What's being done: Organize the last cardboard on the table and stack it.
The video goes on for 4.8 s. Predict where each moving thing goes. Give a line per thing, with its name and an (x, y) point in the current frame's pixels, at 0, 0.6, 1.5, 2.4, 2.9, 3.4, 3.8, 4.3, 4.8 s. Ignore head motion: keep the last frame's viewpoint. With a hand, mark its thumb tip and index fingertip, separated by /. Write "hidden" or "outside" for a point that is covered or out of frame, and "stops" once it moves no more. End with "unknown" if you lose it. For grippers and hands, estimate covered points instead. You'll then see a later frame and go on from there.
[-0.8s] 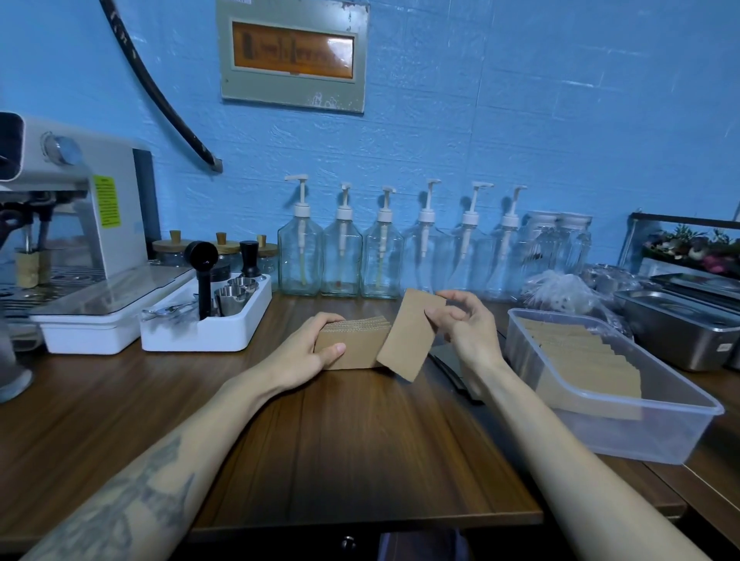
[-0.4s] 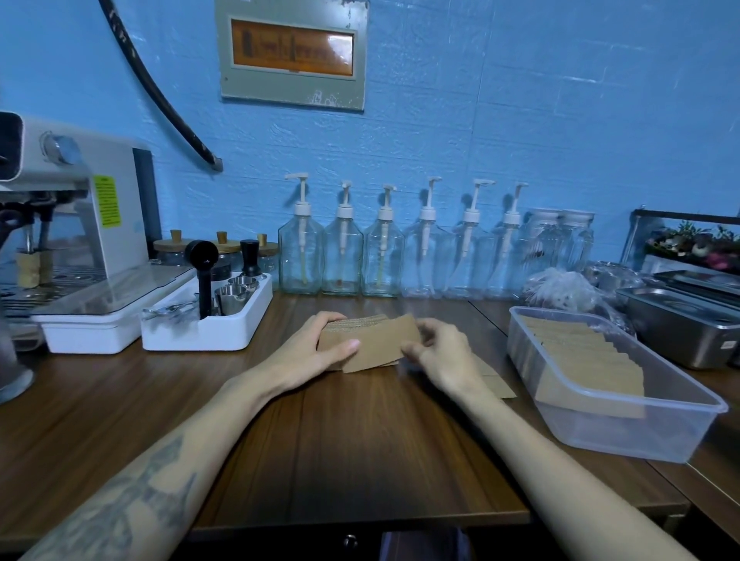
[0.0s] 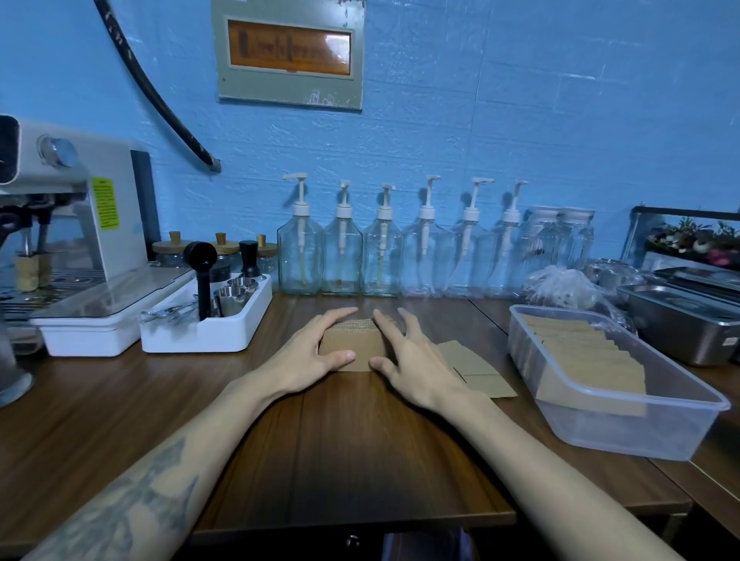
brown cardboard sleeve: (461, 360) (447, 356) (425, 352) (364, 345) hidden hidden hidden hidden hidden
brown cardboard sleeve: (489, 382) (489, 382) (489, 382) (489, 382) (489, 382) (467, 359) (458, 349) (432, 349) (430, 342)
left hand: (355, 352)/(357, 308) (353, 353)/(354, 317) (342, 346)/(340, 313) (349, 346)/(344, 314) (349, 344)/(345, 300) (346, 343)/(346, 314) stops
right hand: (371, 358)/(378, 307) (438, 359)/(449, 334) (432, 346)/(420, 322) (378, 350)/(393, 329) (360, 356)/(370, 307) (426, 350)/(441, 328) (444, 354)/(473, 344) (438, 359)/(450, 329) (446, 339)/(433, 315)

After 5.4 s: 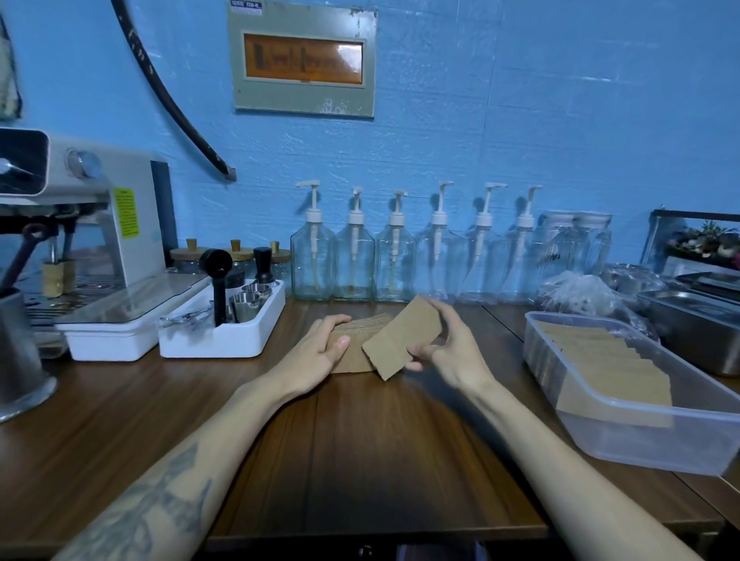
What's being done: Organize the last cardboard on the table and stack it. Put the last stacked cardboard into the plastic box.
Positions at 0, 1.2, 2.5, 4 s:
stack of brown cardboard sleeves: (356, 345) (370, 352) (541, 309) (591, 363)
left hand: (348, 335)/(351, 317) (367, 359)/(359, 322) (521, 358)/(504, 335) (565, 347)/(550, 327)
right hand: (413, 349)/(424, 302) (371, 353)/(371, 321) (550, 310)/(544, 280) (609, 394)/(595, 367)

